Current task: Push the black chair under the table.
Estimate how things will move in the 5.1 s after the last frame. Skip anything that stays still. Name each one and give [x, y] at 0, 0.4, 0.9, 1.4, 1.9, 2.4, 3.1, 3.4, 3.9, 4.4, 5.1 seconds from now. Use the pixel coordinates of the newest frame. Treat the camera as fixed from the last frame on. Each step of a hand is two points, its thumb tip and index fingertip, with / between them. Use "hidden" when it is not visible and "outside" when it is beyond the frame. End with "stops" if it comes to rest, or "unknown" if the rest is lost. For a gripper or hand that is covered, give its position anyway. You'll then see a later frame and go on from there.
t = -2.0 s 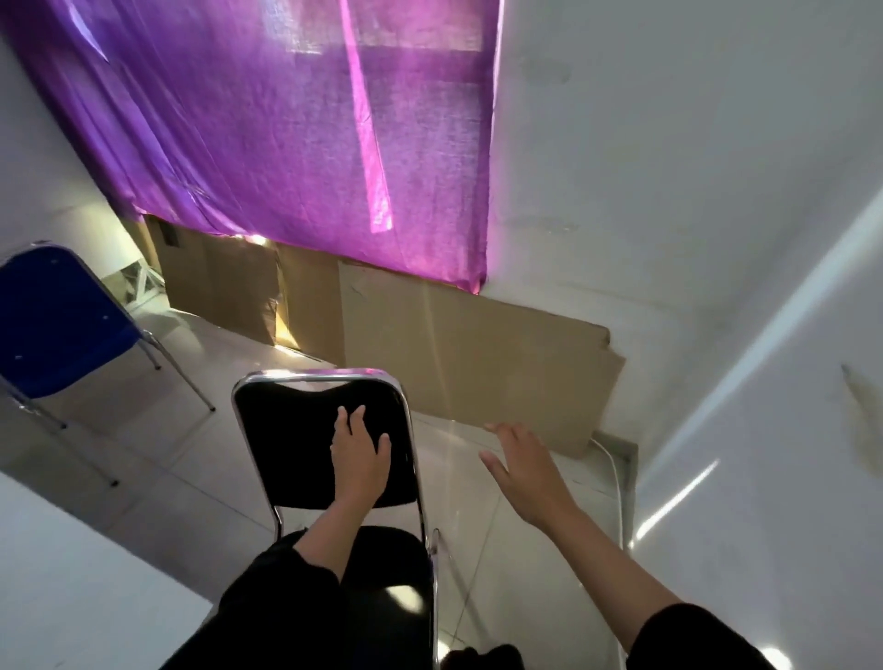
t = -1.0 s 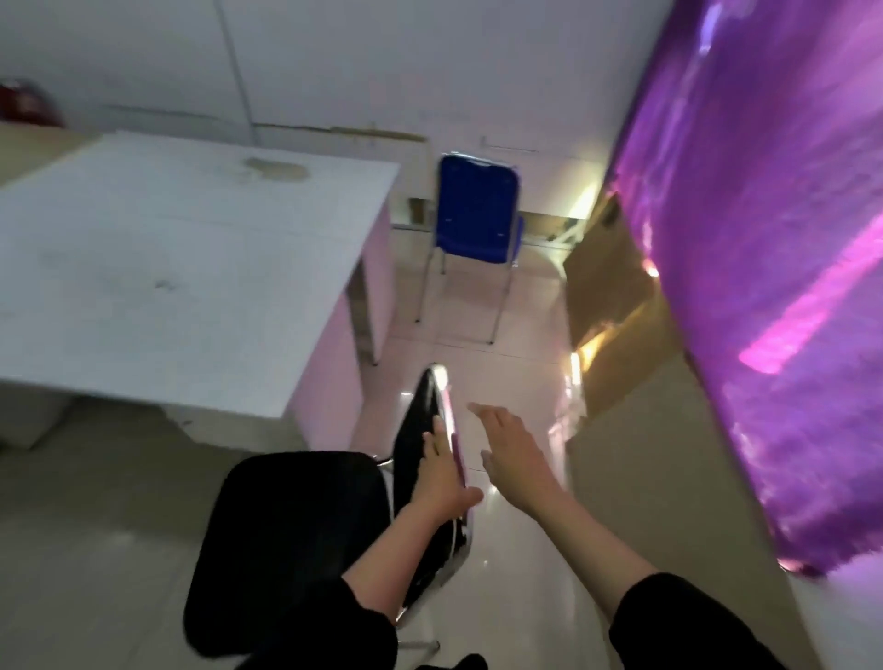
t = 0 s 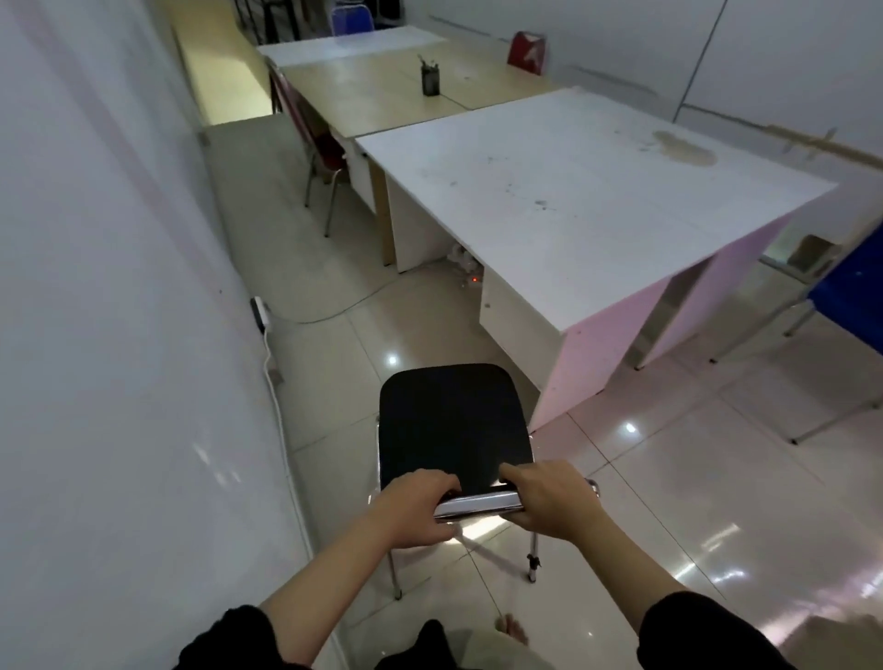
black chair with chrome frame: [455, 449] [463, 448] [463, 387] [425, 311] [393, 266] [374, 229] [367, 188] [368, 179] [368, 182] [402, 180] [394, 175]
left hand: [465, 525]/[464, 497] [484, 516]/[478, 478] [491, 429]/[486, 393] [445, 334]/[441, 307] [405, 280]/[410, 261] [360, 240]/[363, 238] [337, 189]/[342, 189] [340, 173]/[344, 172] [329, 182]/[339, 175] [386, 180]/[392, 171] [401, 157]/[400, 173]
right hand: [495, 504]/[505, 484] [491, 513]/[503, 490] [505, 428]/[508, 402] [458, 336]/[470, 322] [431, 289]/[436, 276] [387, 244]/[392, 235] [354, 195]/[363, 191] [346, 180]/[357, 184] [339, 195]/[349, 188] [401, 186]/[406, 184] [399, 181]/[413, 181]

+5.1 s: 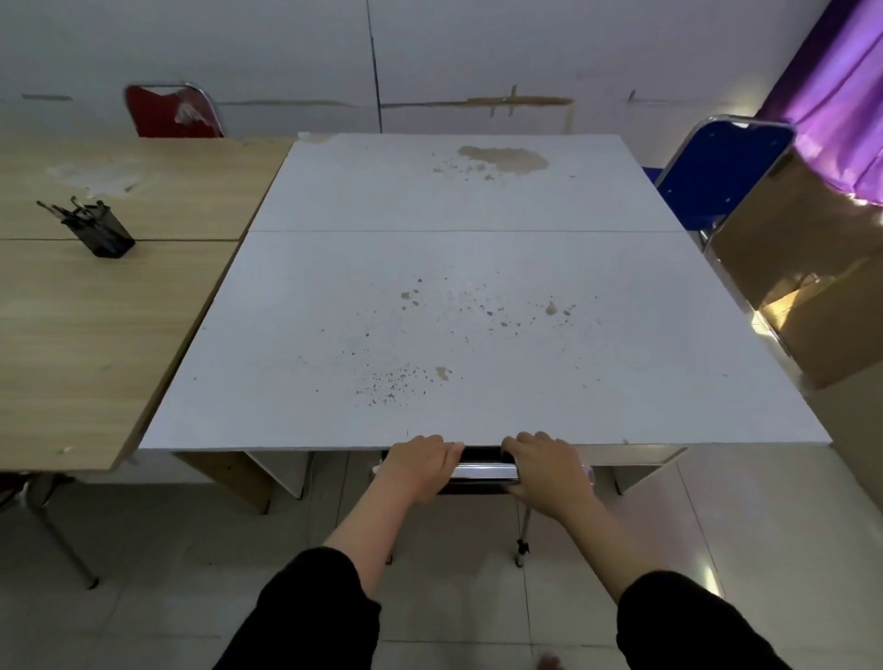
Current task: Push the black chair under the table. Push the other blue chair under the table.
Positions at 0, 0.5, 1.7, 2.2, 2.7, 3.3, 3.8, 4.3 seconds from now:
black chair with chrome frame: [480, 477] [541, 499] hidden hidden hidden hidden hidden hidden
blue chair with chrome frame: [715, 180] [715, 180] [715, 180] [715, 180] [715, 180] [715, 180] [713, 160] [690, 141]
left hand: [462, 440]/[453, 457] [617, 438]/[620, 408] outside [872, 297]/[867, 286] [825, 255]/[812, 245] [770, 150]/[765, 116] [718, 136]/[716, 138] [692, 114]/[689, 119]
right hand: [496, 476]/[506, 450] [692, 500]/[683, 441] outside outside outside [830, 147]/[828, 126] [764, 144]/[746, 132] [742, 123]/[720, 110]

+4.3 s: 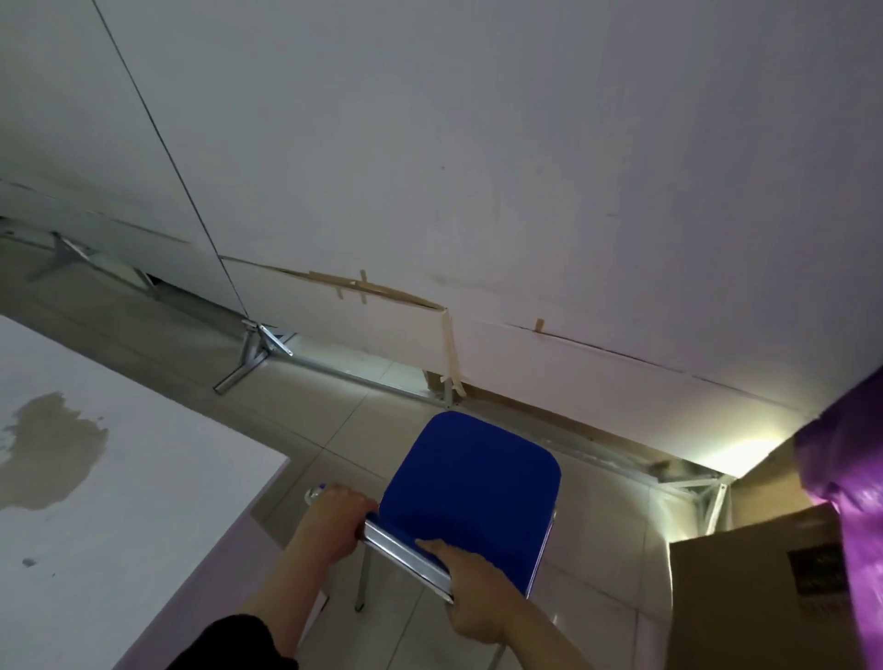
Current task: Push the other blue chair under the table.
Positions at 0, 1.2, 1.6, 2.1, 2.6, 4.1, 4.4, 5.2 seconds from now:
blue chair with chrome frame: [462, 511] [477, 482] [482, 469] [494, 460] [460, 438] [361, 374] [327, 378] [249, 377]
left hand: [352, 513]/[372, 509] [490, 531]/[492, 505] [482, 513]/[496, 485] [527, 498]/[536, 471] [517, 453]/[510, 436] [414, 319]/[413, 324] [387, 314]/[382, 320] [284, 326]/[274, 332]
right hand: [450, 602]/[419, 534] [536, 525]/[548, 505] [548, 510]/[543, 488] [593, 477]/[583, 459] [550, 421]/[543, 405] [414, 285]/[402, 290] [378, 288]/[365, 297] [289, 296]/[285, 303]

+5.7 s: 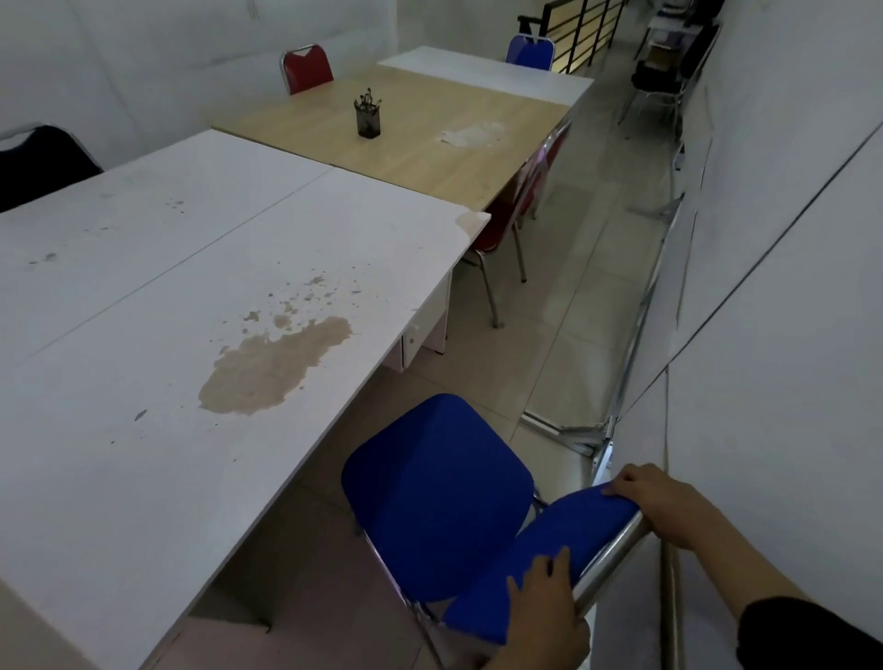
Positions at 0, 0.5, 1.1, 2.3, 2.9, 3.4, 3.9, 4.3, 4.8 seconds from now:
blue chair with chrome frame: [462, 522] [432, 462] [389, 415] [454, 349] [438, 335] [391, 341] [409, 322] [402, 331] [402, 335]
left hand: [578, 614]/[566, 541] [506, 514]/[527, 482] [397, 472]/[410, 428] [473, 362]/[437, 344] [464, 310]/[425, 295] [378, 337]/[337, 323] [419, 305]/[380, 291] [384, 328]/[352, 320] [389, 329]/[349, 320]
right hand: [638, 506]/[599, 482] [563, 429]/[538, 422] [475, 398]/[460, 395] [480, 348]/[454, 331] [468, 312]/[440, 300] [401, 333]/[375, 317] [424, 297]/[406, 290] [407, 311]/[396, 311] [407, 312]/[401, 313]

